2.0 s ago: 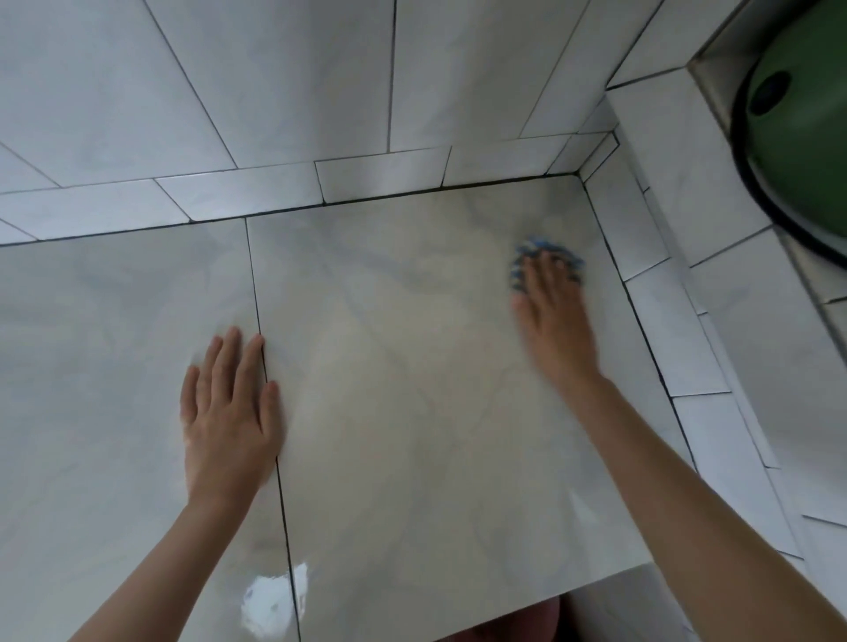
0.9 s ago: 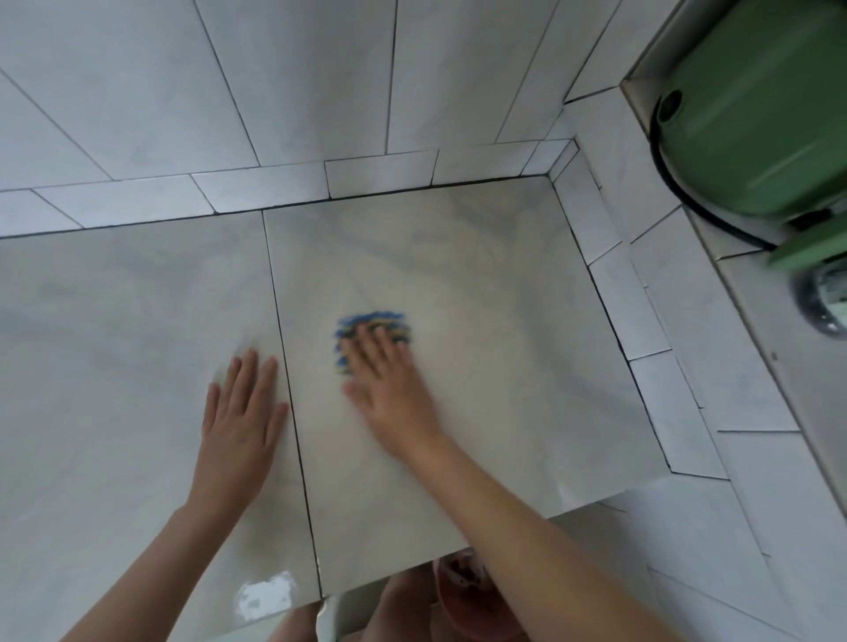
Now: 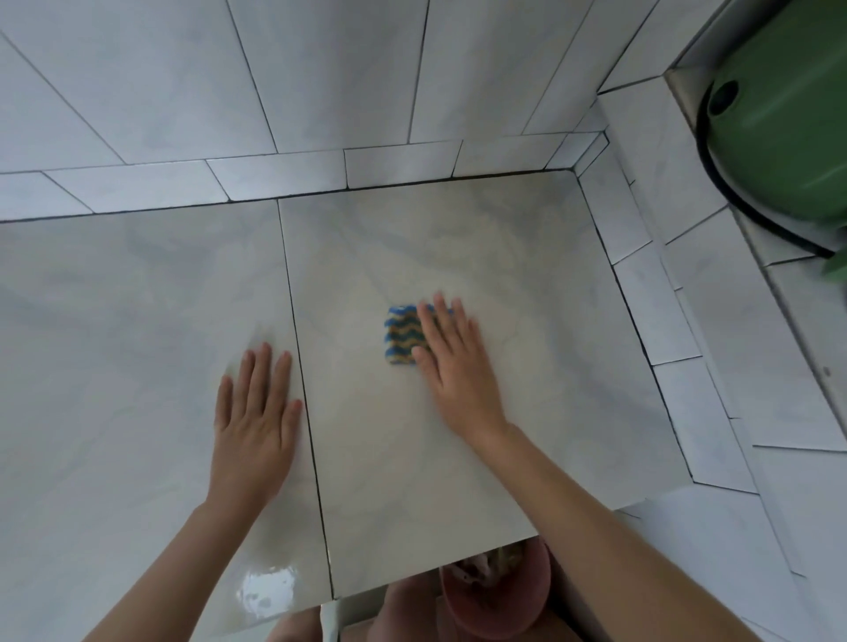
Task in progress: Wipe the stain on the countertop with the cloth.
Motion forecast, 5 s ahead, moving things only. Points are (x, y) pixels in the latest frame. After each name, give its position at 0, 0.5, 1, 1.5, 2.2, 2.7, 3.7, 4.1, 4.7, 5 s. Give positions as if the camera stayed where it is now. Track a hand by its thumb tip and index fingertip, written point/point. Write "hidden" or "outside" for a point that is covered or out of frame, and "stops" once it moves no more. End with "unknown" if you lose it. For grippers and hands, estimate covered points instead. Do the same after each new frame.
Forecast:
blue and yellow zigzag cloth: (417, 334) (349, 359) (519, 217) (382, 284) (390, 314) (494, 265) (391, 218) (494, 324) (513, 292) (287, 380)
left hand: (294, 400)/(280, 354) (292, 400)/(279, 355) (292, 401)/(280, 357) (291, 401)/(280, 356) (290, 400)/(278, 356) (230, 374)/(209, 340) (208, 370)/(176, 332) (214, 377)/(182, 338) (202, 443)/(182, 390) (201, 448)/(184, 397)
right hand: (416, 345)/(421, 306) (339, 374)/(332, 336) (510, 216)/(537, 197) (368, 295)/(372, 266) (376, 327)/(378, 290) (464, 283)/(481, 255) (371, 238)/(376, 209) (464, 347)/(482, 318) (487, 308)/(506, 280) (265, 427)/(270, 383)

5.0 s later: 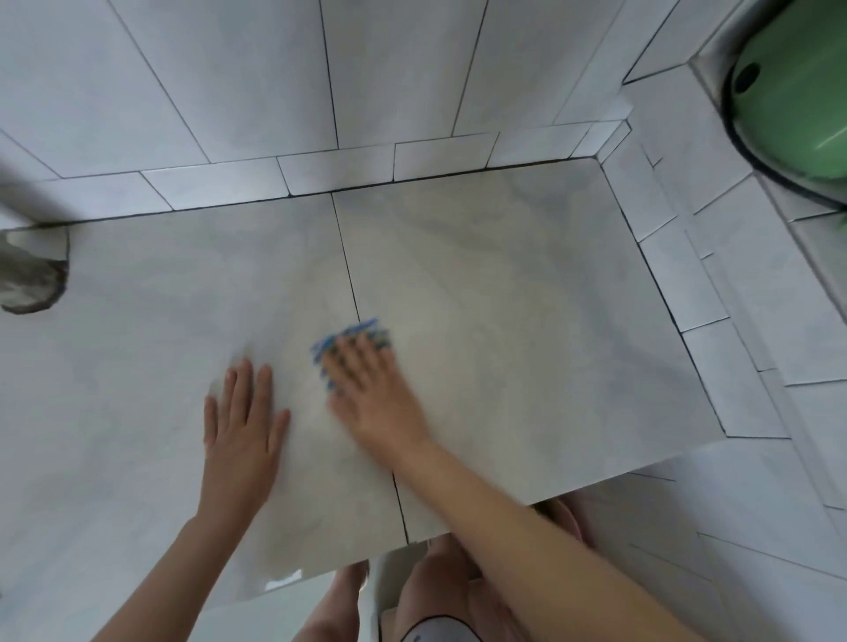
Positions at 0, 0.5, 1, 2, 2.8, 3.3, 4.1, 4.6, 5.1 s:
blue and yellow zigzag cloth: (352, 352) (588, 394) (458, 461) (387, 478) (387, 392) (191, 506) (276, 405) (285, 364) (347, 248)
left hand: (285, 411)/(263, 370) (280, 445)/(261, 397) (270, 487)/(255, 430) (130, 525)/(108, 474) (96, 474)/(57, 438) (89, 471)/(55, 436) stops
right hand: (337, 393)/(336, 357) (564, 418)/(574, 394) (443, 500)/(440, 455) (363, 513)/(374, 468) (358, 421)/(379, 380) (187, 558)/(175, 515) (260, 441)/(270, 403) (259, 372)/(281, 344) (339, 253)/(351, 223)

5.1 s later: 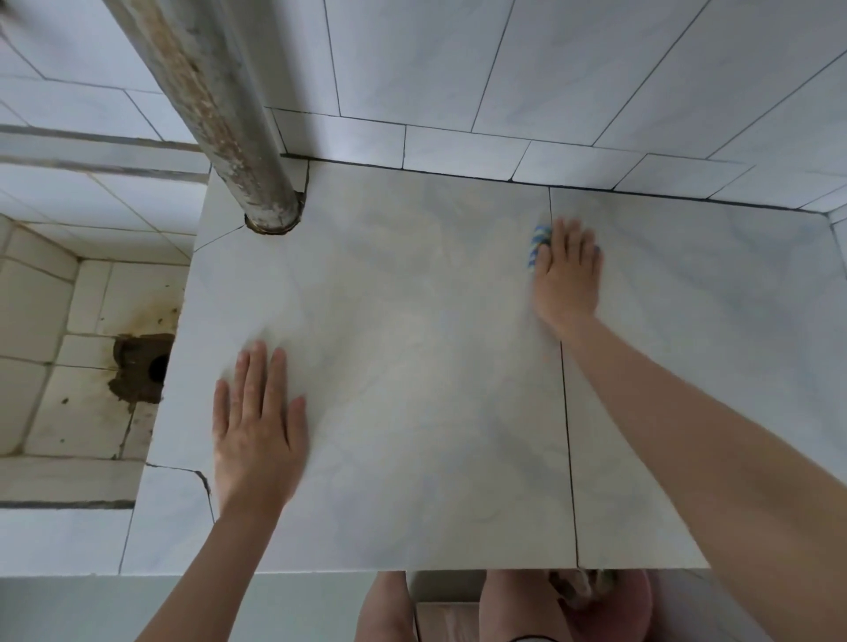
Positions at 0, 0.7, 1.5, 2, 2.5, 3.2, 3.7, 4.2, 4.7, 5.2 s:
blue and yellow zigzag cloth: (553, 248) (511, 241) (487, 263) (414, 360) (514, 297) (344, 200) (362, 172) (336, 311) (469, 228) (321, 470)
left hand: (298, 395)/(272, 352) (296, 396)/(270, 353) (297, 397)/(270, 354) (295, 396)/(269, 353) (296, 397)/(269, 354) (296, 398)/(270, 353) (294, 396)/(272, 353) (293, 398)/(270, 355) (285, 407)/(267, 362) (252, 482)/(234, 435)
right hand: (548, 250)/(563, 223) (501, 245)/(501, 225) (479, 270)/(481, 249) (405, 368)/(399, 334) (481, 326)/(490, 287) (320, 242)/(318, 204) (344, 207)/(340, 171) (351, 368)/(325, 333) (445, 252)/(449, 221) (329, 543)/(301, 497)

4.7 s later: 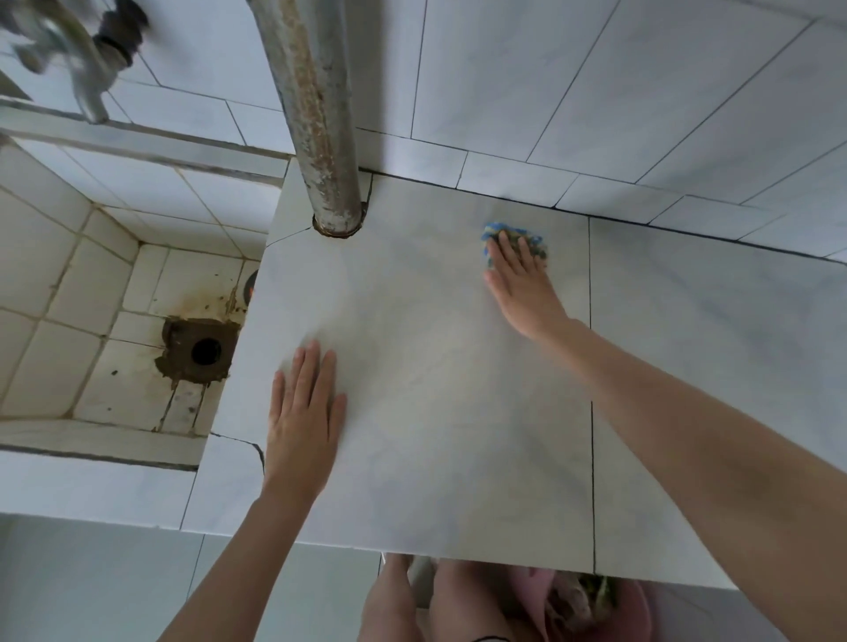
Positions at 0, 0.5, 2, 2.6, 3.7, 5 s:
blue and yellow zigzag cloth: (513, 248) (365, 456) (245, 317) (293, 278) (381, 449) (320, 529)
left hand: (338, 394)/(324, 352) (304, 459)/(288, 416) (186, 485)/(177, 435) (188, 485)/(175, 434) (226, 512)/(230, 453) (225, 515)/(230, 454)
right hand: (490, 268)/(495, 240) (368, 523)/(346, 478) (242, 368)/(233, 323) (264, 319)/(277, 278) (364, 495)/(368, 449) (269, 583)/(294, 519)

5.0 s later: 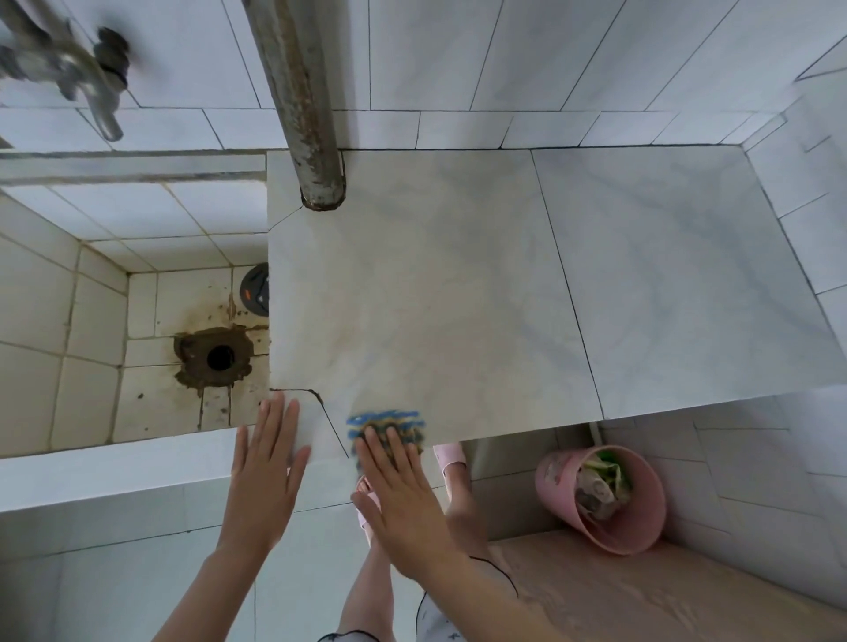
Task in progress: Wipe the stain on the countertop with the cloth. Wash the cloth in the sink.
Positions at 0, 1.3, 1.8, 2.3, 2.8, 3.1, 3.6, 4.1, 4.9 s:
blue and yellow zigzag cloth: (385, 434) (339, 290) (362, 409) (233, 439) (185, 418) (189, 371) (90, 358) (7, 268) (7, 242)
left hand: (304, 447)/(292, 402) (213, 464)/(168, 431) (174, 487)/(138, 451) (141, 482)/(129, 450) (103, 457)/(108, 426) (134, 366)/(154, 350) (57, 353)/(73, 352) outside outside
right hand: (358, 481)/(361, 433) (312, 324)/(321, 295) (359, 456)/(349, 417) (272, 474)/(212, 457) (186, 407)/(187, 413) (192, 345)/(173, 349) (170, 320)/(164, 307) outside outside

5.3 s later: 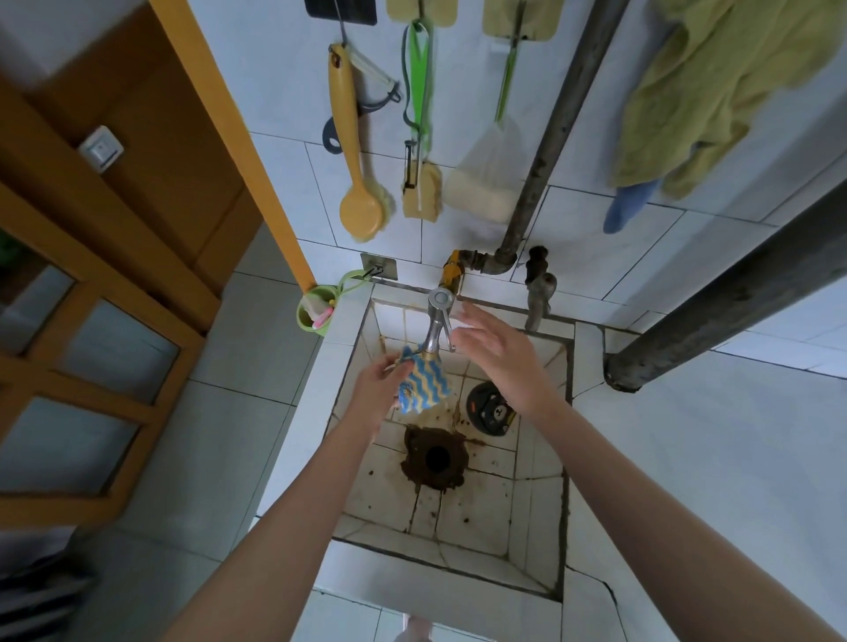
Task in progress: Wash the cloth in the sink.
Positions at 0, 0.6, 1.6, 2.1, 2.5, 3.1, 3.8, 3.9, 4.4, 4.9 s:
blue and yellow zigzag cloth: (422, 381) (416, 389) (442, 380) (427, 372) (411, 370) (445, 370) (446, 380) (443, 385) (415, 393) (413, 391)
left hand: (409, 364)/(412, 358) (406, 371)/(411, 367) (424, 369)/(423, 358) (410, 363)/(407, 353) (392, 359)/(392, 350) (424, 355)/(426, 347) (407, 368)/(409, 363) (412, 374)/(418, 374) (408, 381)/(411, 376) (399, 377)/(406, 372)
right hand: (451, 338)/(457, 304) (433, 378)/(435, 372) (467, 370)/(464, 364) (447, 367)/(447, 361) (436, 363)/(434, 356) (469, 361)/(468, 356) (450, 376)/(449, 370) (444, 380)/(444, 374) (441, 390)/(435, 373) (428, 371)/(426, 374)

